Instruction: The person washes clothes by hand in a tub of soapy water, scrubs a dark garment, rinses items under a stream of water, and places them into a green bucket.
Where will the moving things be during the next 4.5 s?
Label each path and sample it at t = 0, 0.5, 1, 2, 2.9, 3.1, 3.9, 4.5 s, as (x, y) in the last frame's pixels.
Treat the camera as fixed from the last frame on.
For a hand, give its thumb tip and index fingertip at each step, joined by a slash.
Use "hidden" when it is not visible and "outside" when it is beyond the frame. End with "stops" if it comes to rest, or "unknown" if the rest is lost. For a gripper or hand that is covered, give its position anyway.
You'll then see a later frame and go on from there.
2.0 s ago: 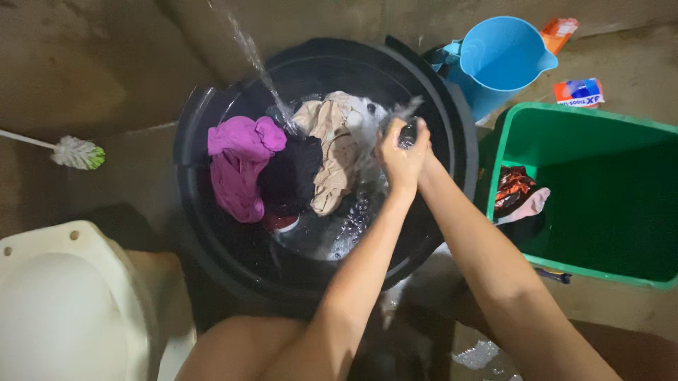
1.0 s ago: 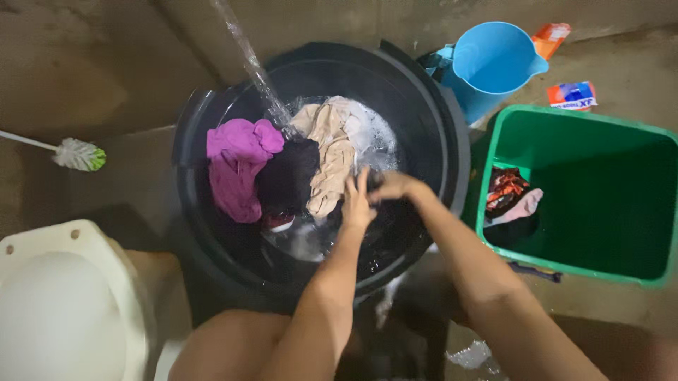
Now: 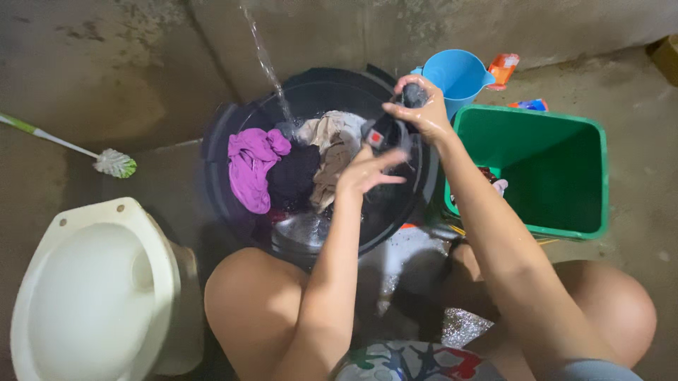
small dark garment with red tag: (393, 119) (404, 106) (396, 128) (457, 158) (471, 181) stops
beige garment with white lining: (332, 156) (332, 156) (332, 156) (332, 156) (347, 144) (364, 119) (358, 163) (357, 176)
left hand: (396, 153)/(381, 138) (393, 68)/(398, 76) (438, 179)/(438, 173) (429, 145)/(429, 146) (348, 119)/(352, 114) (354, 93)/(354, 75) (357, 191)/(353, 157) (357, 180)/(358, 162)
right hand: (385, 112)/(394, 95) (416, 79)/(407, 86) (385, 132)/(385, 134) (476, 127)/(496, 115) (383, 172)/(388, 151) (381, 146)/(383, 141) (365, 183)/(351, 150) (366, 197)/(366, 177)

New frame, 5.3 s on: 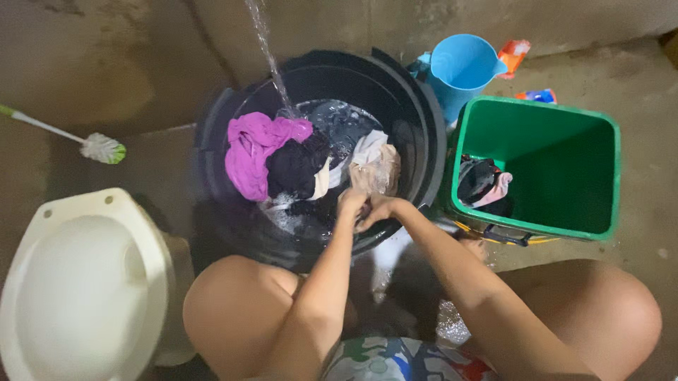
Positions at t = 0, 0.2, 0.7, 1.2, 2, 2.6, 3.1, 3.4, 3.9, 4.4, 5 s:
beige garment with white lining: (374, 169) (384, 158) (390, 164) (405, 145) (405, 162) (387, 133) (360, 160) (360, 164) (358, 183) (366, 163) (376, 152)
left hand: (364, 195)/(365, 200) (381, 158)/(385, 163) (378, 152)/(380, 152) (377, 171)/(372, 165) (365, 163)/(363, 152) (370, 94)/(370, 94) (370, 187)/(355, 159) (364, 170)/(351, 146) (347, 205)/(353, 178) (331, 167)/(351, 177) (348, 150)/(368, 133)
right hand: (366, 228)/(361, 208) (375, 174)/(382, 167) (417, 154)/(397, 135) (444, 110)/(418, 95) (415, 123)/(410, 101) (426, 95)/(443, 76) (368, 175)/(366, 142) (372, 157)/(361, 134) (373, 190)/(369, 173) (380, 133)/(369, 137) (411, 124)/(396, 124)

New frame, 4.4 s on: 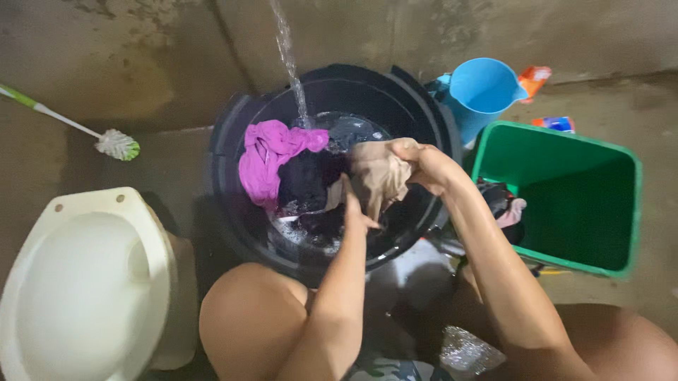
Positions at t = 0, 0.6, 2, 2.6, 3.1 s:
beige garment with white lining: (379, 175) (392, 165) (405, 131) (401, 182) (522, 166)
left hand: (344, 176)/(362, 187) (364, 160)/(385, 145) (460, 182)/(450, 176) (433, 235)/(432, 227) (511, 147)/(491, 154)
right hand: (398, 147)/(386, 149) (428, 139)/(413, 138) (417, 141)/(405, 143) (405, 163)/(410, 163) (552, 117)/(532, 129)

